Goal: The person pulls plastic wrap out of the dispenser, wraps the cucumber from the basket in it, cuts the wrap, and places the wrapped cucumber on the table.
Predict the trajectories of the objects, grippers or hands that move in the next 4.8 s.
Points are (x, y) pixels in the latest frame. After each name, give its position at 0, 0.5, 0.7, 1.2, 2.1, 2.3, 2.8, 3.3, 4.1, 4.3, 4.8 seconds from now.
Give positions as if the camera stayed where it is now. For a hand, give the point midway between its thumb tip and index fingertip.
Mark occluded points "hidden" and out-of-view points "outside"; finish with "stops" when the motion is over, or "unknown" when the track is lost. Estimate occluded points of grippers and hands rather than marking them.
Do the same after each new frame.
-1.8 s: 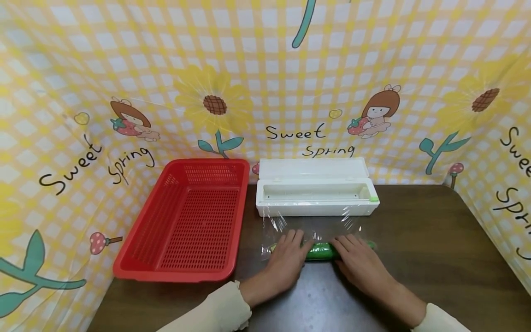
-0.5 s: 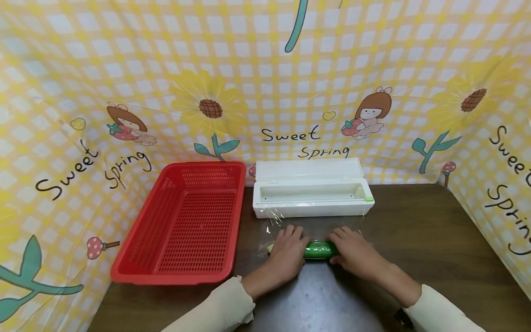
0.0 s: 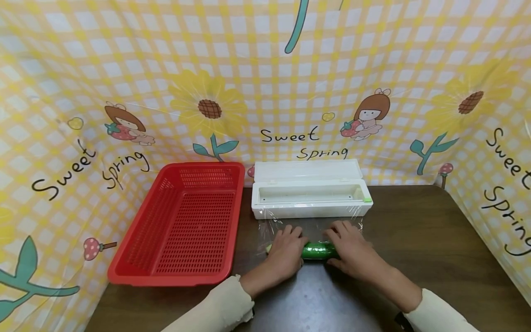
left hand: (295, 247) (295, 249) (295, 249) (296, 239) (301, 242) (299, 241) (299, 245) (298, 244) stops

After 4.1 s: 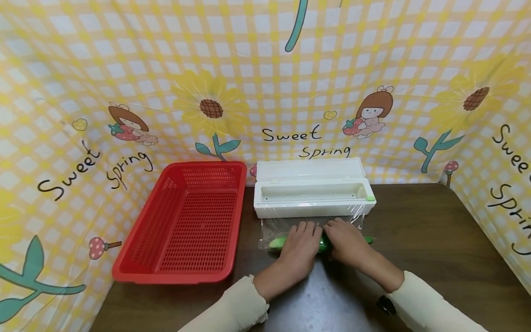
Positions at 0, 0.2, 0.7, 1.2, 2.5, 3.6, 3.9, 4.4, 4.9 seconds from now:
left hand: (304, 240) (304, 238) (302, 239) (303, 235) (298, 235) (300, 233) (300, 231) (299, 229) (297, 229)
right hand: (317, 244) (316, 242) (315, 239) (314, 238) (313, 237) (311, 232) stops

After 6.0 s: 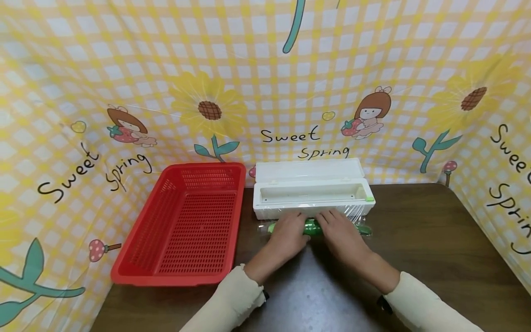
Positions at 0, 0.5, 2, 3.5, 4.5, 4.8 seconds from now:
green cucumber: (319, 227) (318, 226) (318, 223) (317, 224) (326, 226) (331, 226)
clear plastic wrap sheet: (314, 216) (314, 215) (316, 213) (315, 213) (331, 216) (338, 215)
right hand: (311, 224) (309, 224) (320, 224) (336, 218) (357, 199) (358, 198)

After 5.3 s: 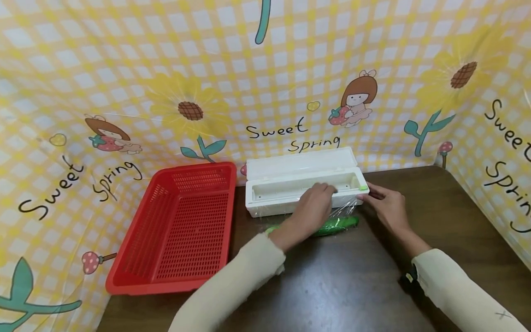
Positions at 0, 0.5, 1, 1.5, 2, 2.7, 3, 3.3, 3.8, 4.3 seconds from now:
clear plastic wrap sheet: (334, 214) (334, 214) (334, 214) (334, 214) (334, 214) (334, 214) (334, 214) (286, 224) (282, 225) (280, 227)
small green cutter slider: (363, 188) (364, 186) (363, 185) (321, 193) (268, 201) (249, 201) stops
left hand: (323, 196) (357, 188) (356, 193) (304, 194) (259, 201) (268, 215) (283, 220) (250, 213) (245, 208) (251, 208)
right hand: (352, 188) (353, 188) (353, 187) (352, 188) (351, 189) (352, 189) (355, 192) (355, 199) (345, 199) (344, 204)

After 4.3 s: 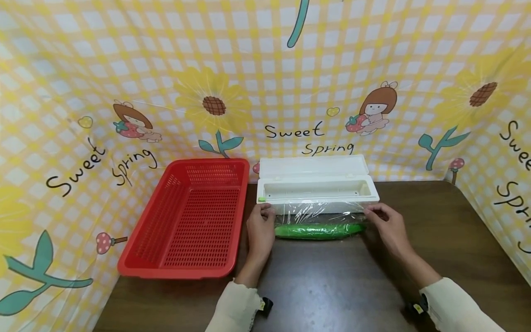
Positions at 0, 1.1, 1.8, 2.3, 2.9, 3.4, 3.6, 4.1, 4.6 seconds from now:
clear plastic wrap sheet: (318, 219) (318, 224) (319, 224) (317, 229) (320, 238) (318, 234) (319, 231) stops
left hand: (264, 205) (269, 221) (268, 217) (269, 222) (276, 244) (268, 242) (270, 241) (274, 220) (296, 222)
right hand: (355, 208) (357, 229) (359, 218) (354, 231) (348, 248) (352, 246) (346, 243) (339, 226) (326, 225)

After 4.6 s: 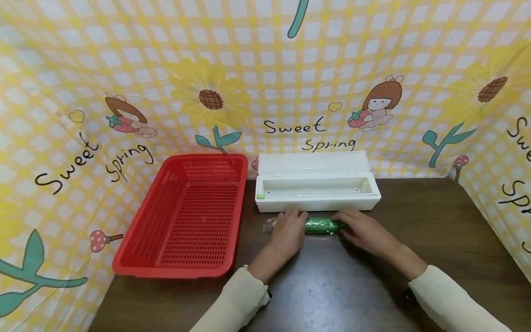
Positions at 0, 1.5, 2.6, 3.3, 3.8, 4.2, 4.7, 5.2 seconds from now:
left hand: (295, 220) (317, 223) (317, 223) (313, 222) (311, 223) (312, 224) (315, 229) (320, 231)
right hand: (326, 224) (325, 226) (345, 224) (343, 227) (346, 223) (343, 231) (338, 236) (329, 234)

